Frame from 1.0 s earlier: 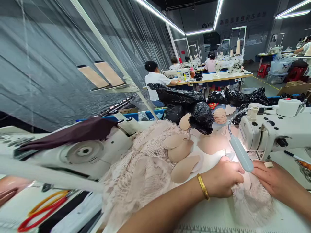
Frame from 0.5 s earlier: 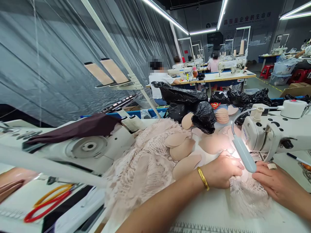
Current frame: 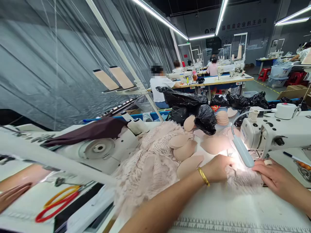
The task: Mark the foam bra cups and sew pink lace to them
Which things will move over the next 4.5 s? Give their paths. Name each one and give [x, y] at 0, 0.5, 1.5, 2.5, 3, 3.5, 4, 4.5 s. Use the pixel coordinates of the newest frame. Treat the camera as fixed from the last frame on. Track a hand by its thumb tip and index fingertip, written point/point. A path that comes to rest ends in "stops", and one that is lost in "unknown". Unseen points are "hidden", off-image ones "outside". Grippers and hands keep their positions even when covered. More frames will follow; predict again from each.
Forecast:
pink lace-covered bra cup: [244, 178] [228, 206] [230, 230] [230, 225] [226, 229] [224, 216] [232, 221] [233, 216]
left hand: [239, 170]/[237, 174] [231, 209]/[234, 193] outside/[238, 201] outside/[245, 215] outside/[235, 213] [233, 211]/[234, 202] [244, 230]/[235, 196] [244, 219]/[237, 194]
right hand: [260, 173]/[254, 175] [243, 219]/[244, 192] [267, 203]/[270, 216] [252, 208]/[251, 226] [271, 187]/[274, 194] [248, 228]/[241, 228] [246, 229]/[233, 220] [254, 222]/[238, 207]

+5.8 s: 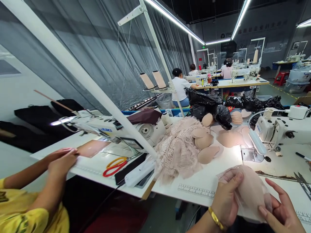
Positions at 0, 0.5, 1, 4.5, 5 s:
pink lace-covered bra cup: [247, 191] [249, 188] [258, 185] [255, 169] [253, 167]
left hand: [243, 173]/[245, 171] [249, 175]/[251, 174] [253, 193]/[248, 195] unknown

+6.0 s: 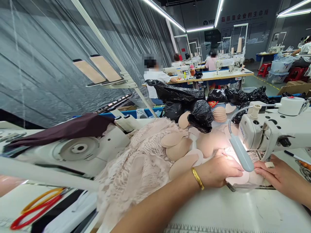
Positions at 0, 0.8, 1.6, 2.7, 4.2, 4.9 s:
pink lace-covered bra cup: [244, 175] [241, 170] [240, 170] [241, 169] [238, 160] [233, 149]
left hand: [228, 177]/[241, 179] [228, 167]/[236, 170] [227, 166]/[235, 169] [229, 167]/[237, 167] [239, 171]/[235, 170] [230, 123]/[228, 126]
right hand: [257, 168]/[250, 172] [252, 168]/[242, 161] [256, 167]/[250, 164] [257, 167]/[256, 164] [254, 170]/[246, 173] [253, 169]/[246, 167]

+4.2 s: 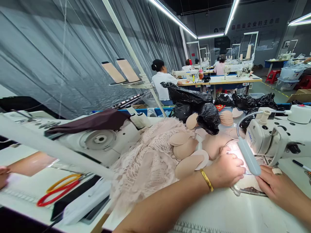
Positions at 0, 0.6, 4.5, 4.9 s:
pink lace-covered bra cup: [243, 165] [238, 153] [125, 141] hidden
left hand: [244, 176]/[239, 174] [237, 127]/[235, 130] [179, 155]/[184, 144] outside/[242, 186]

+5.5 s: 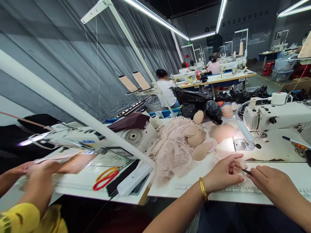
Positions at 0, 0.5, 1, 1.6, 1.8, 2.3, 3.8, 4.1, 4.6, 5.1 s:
pink lace piece: [236, 170] [233, 159] [243, 173] [239, 179] [240, 177] [242, 175] [239, 151] [239, 151] [240, 151] [241, 150]
black thread snips: [248, 172] [265, 160] [303, 168] [303, 168] [303, 168] [303, 168] hidden hidden hidden hidden
beige foam bra cup: [202, 151] [202, 151] [202, 151] [207, 149] [207, 148] [208, 143] [206, 145] stops
left hand: [246, 183]/[245, 156] [198, 149]/[199, 142] [241, 159]/[235, 163] [215, 149]/[213, 143] [204, 147]/[205, 140] [202, 143]/[203, 145] [239, 158]/[235, 160] [240, 159]/[235, 161] [241, 156]/[238, 159] [243, 157]/[241, 157]
right hand: [249, 175]/[254, 182] [278, 169]/[271, 160] [255, 156]/[249, 165] [247, 156]/[247, 163] [250, 155]/[247, 163] [248, 154]/[246, 161] [253, 156]/[243, 158] [253, 159]/[243, 161] [255, 158]/[246, 162] [256, 157]/[247, 158]

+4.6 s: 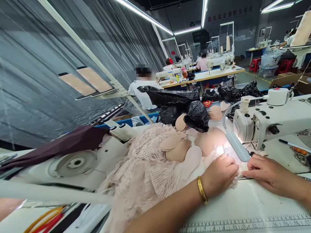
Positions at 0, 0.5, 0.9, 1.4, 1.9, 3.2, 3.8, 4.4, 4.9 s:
pink lace piece: [235, 166] [236, 164] [240, 165] [240, 165] [237, 165] [239, 196] [239, 201] [250, 199] [251, 188]
left hand: [236, 171]/[233, 175] [238, 172]/[237, 172] [238, 165]/[237, 164] [238, 160]/[237, 161] [232, 162]/[238, 158] [223, 181]/[229, 179] [233, 189]/[236, 175] [236, 197]/[237, 202] [237, 190]/[240, 191]
right hand: [253, 173]/[242, 178] [254, 170]/[244, 172] [250, 164]/[247, 169] [250, 162]/[252, 170] [244, 163]/[240, 163] [262, 202]/[261, 173] unknown

